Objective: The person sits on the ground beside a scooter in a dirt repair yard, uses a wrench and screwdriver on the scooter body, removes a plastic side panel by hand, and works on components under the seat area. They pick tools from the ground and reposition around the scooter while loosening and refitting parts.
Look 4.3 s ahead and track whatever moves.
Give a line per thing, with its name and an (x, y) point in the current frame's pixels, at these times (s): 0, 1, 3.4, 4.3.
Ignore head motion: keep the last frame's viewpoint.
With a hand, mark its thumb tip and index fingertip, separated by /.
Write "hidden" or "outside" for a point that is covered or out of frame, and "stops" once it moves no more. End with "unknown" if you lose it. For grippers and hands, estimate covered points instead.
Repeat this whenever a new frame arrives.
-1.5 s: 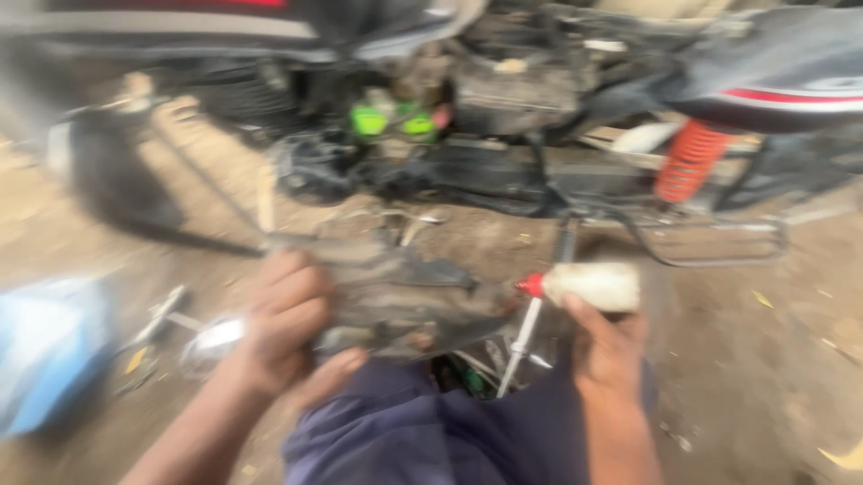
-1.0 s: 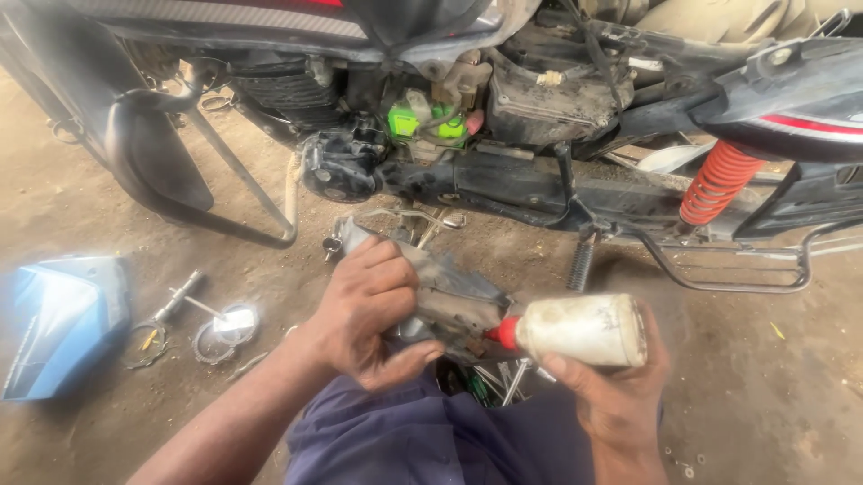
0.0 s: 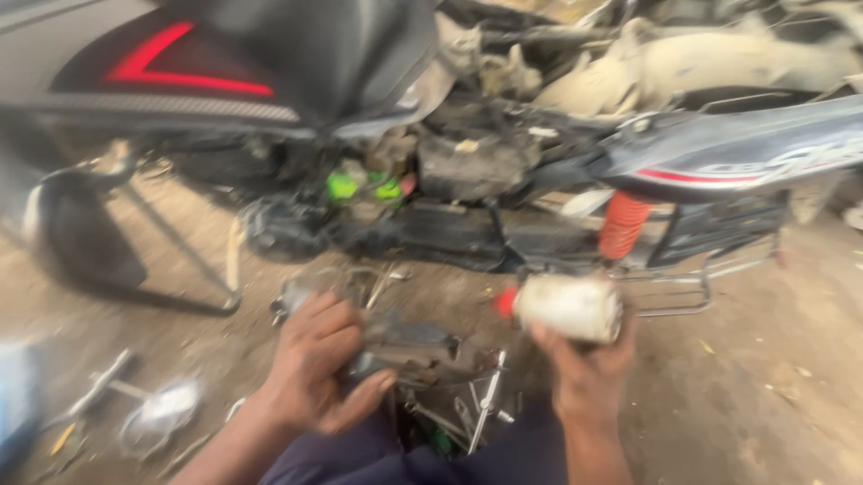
grey motorcycle side panel with red stripe: (391, 344) (375, 336) (451, 291) (452, 213)
white squeeze bottle with red nozzle: (564, 307) (624, 186) hidden hidden
left hand: (388, 376)/(352, 367) (359, 362)/(318, 357) (282, 272)/(303, 288) (313, 233)/(325, 235)
right hand: (537, 327)/(598, 282) (615, 185)/(688, 194) unknown

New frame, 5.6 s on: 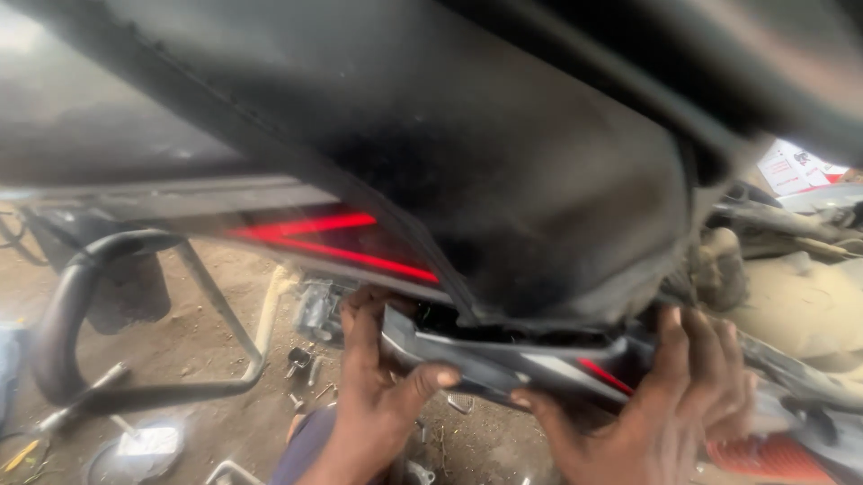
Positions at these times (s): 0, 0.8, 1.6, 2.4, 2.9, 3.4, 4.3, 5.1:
grey motorcycle side panel with red stripe: (553, 377) (551, 391) (666, 435) (598, 397) hidden hidden hidden hidden
left hand: (453, 374)/(403, 290) (463, 383)/(396, 304) (553, 463)/(649, 420) (502, 433)/(564, 415) outside outside outside outside
right hand: (533, 382)/(685, 320) (549, 381)/(677, 335) outside outside outside outside outside outside

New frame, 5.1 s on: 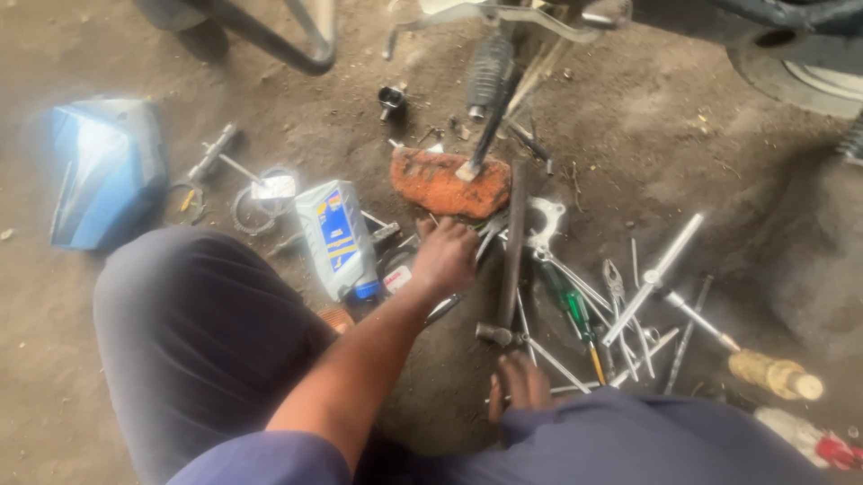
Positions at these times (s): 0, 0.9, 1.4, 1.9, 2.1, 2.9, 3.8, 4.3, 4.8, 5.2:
green-handled screwdriver with yellow shaft: (584, 327) (584, 327) (638, 304) (802, 217) outside outside outside (609, 3) outside (519, 10)
small panel screw: hidden hidden hidden hidden (613, 58) outside outside outside outside outside
left hand: (460, 246)/(464, 244) (411, 103)/(400, 96) (431, 94)/(427, 95) (573, 160)/(570, 163) (598, 40)/(614, 50) outside outside outside outside outside
right hand: (507, 400)/(517, 382) (561, 358)/(573, 345) (604, 311)/(624, 307) (848, 212)/outside outside (681, 30)/outside (607, 74)/outside (598, 69)/(627, 29) (612, 45)/(617, 18) (510, 6)/(479, 25)

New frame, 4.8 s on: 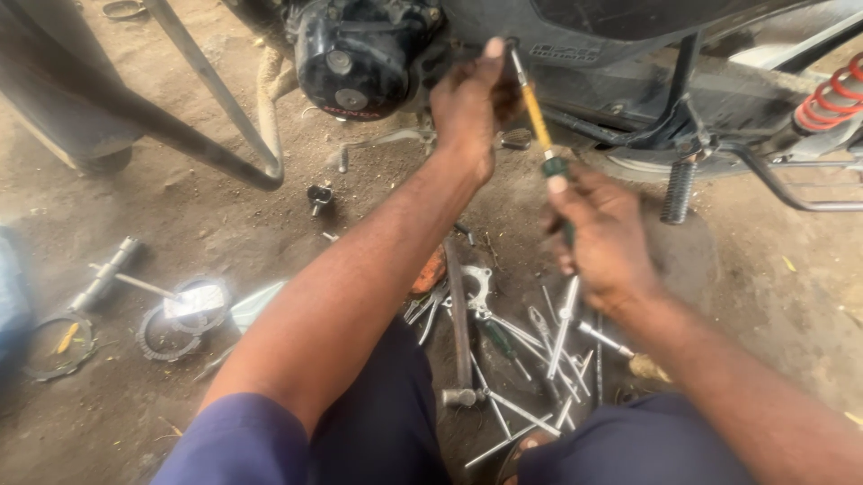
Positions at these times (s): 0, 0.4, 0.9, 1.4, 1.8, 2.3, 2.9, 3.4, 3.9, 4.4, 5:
green-handled screwdriver with yellow shaft: (549, 154) (488, 167) (472, 142) (479, 133) (513, 147) (520, 141) (524, 141) (530, 146) (519, 159) (492, 139) (456, 124)
left hand: (496, 57)/(504, 67) (509, 70)/(516, 75) (517, 51)/(515, 57) (533, 61)/(528, 70) (560, 91)/(561, 92) (550, 118)/(556, 103) (554, 133)/(549, 108) (546, 127)/(549, 90) (533, 136)/(539, 102) (549, 119)/(538, 131) (525, 130)/(509, 158)
right hand: (550, 185)/(543, 167) (494, 165)/(463, 171) (507, 142)/(488, 162) (522, 134)/(480, 155) (534, 180)/(549, 150) (549, 164)/(541, 166) (530, 183)/(535, 185) (555, 176)/(535, 183) (509, 189)/(540, 172) (558, 158)/(543, 155) (524, 175)/(486, 153)

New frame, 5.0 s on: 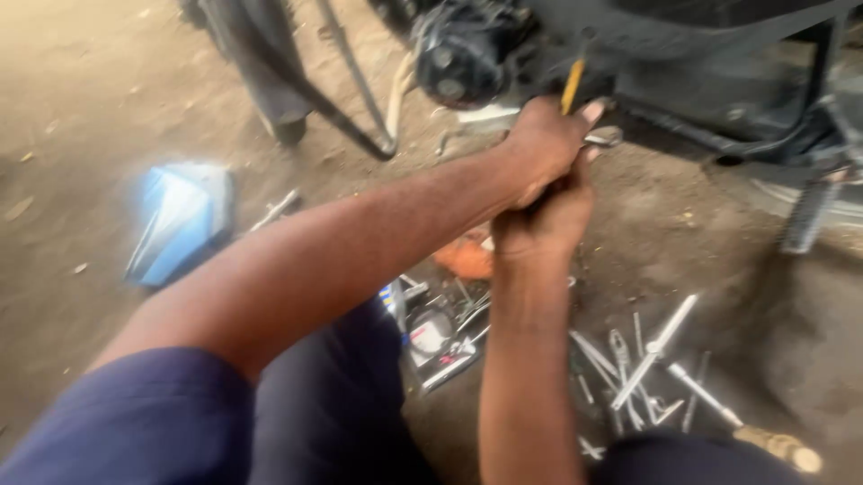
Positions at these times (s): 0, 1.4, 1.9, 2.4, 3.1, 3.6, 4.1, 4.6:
green-handled screwdriver with yellow shaft: (566, 108) (605, 267) stops
left hand: (601, 99)/(586, 131) (554, 274)/(571, 243) (751, 340)/(827, 243) unknown
right hand: (589, 145)/(552, 119) (525, 294)/(560, 300) unknown

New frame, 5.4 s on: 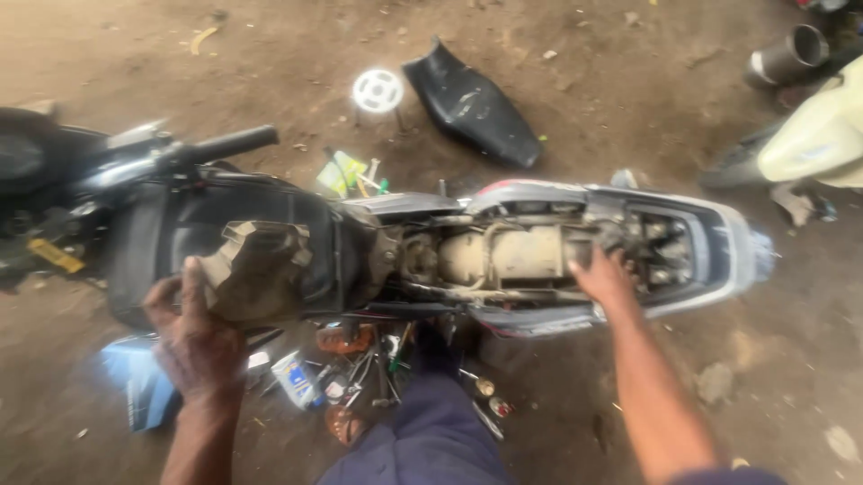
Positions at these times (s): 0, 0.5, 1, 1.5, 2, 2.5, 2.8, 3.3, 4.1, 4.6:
dusty moulded rubber cover flap: (256, 269) (443, 268) (434, 260) (433, 257) (429, 268) (433, 261) (431, 263) (434, 269) (432, 267) (442, 258)
left hand: (198, 301)/(190, 259) (411, 314)/(388, 281) (408, 282)/(399, 240) (403, 271)/(405, 226) (415, 255)/(415, 249) (422, 246)/(422, 233) (421, 255)/(420, 242) (424, 250)/(420, 236) (414, 260)/(416, 241) (424, 289)/(420, 289)
right hand: (572, 252)/(597, 236) (436, 282)/(446, 274) (452, 258)/(465, 244) (449, 260)/(466, 234) (442, 248)/(437, 242) (445, 243)/(445, 234) (443, 247)/(445, 238) (440, 246)/(443, 242) (440, 253)/(440, 239) (452, 288)/(449, 285)

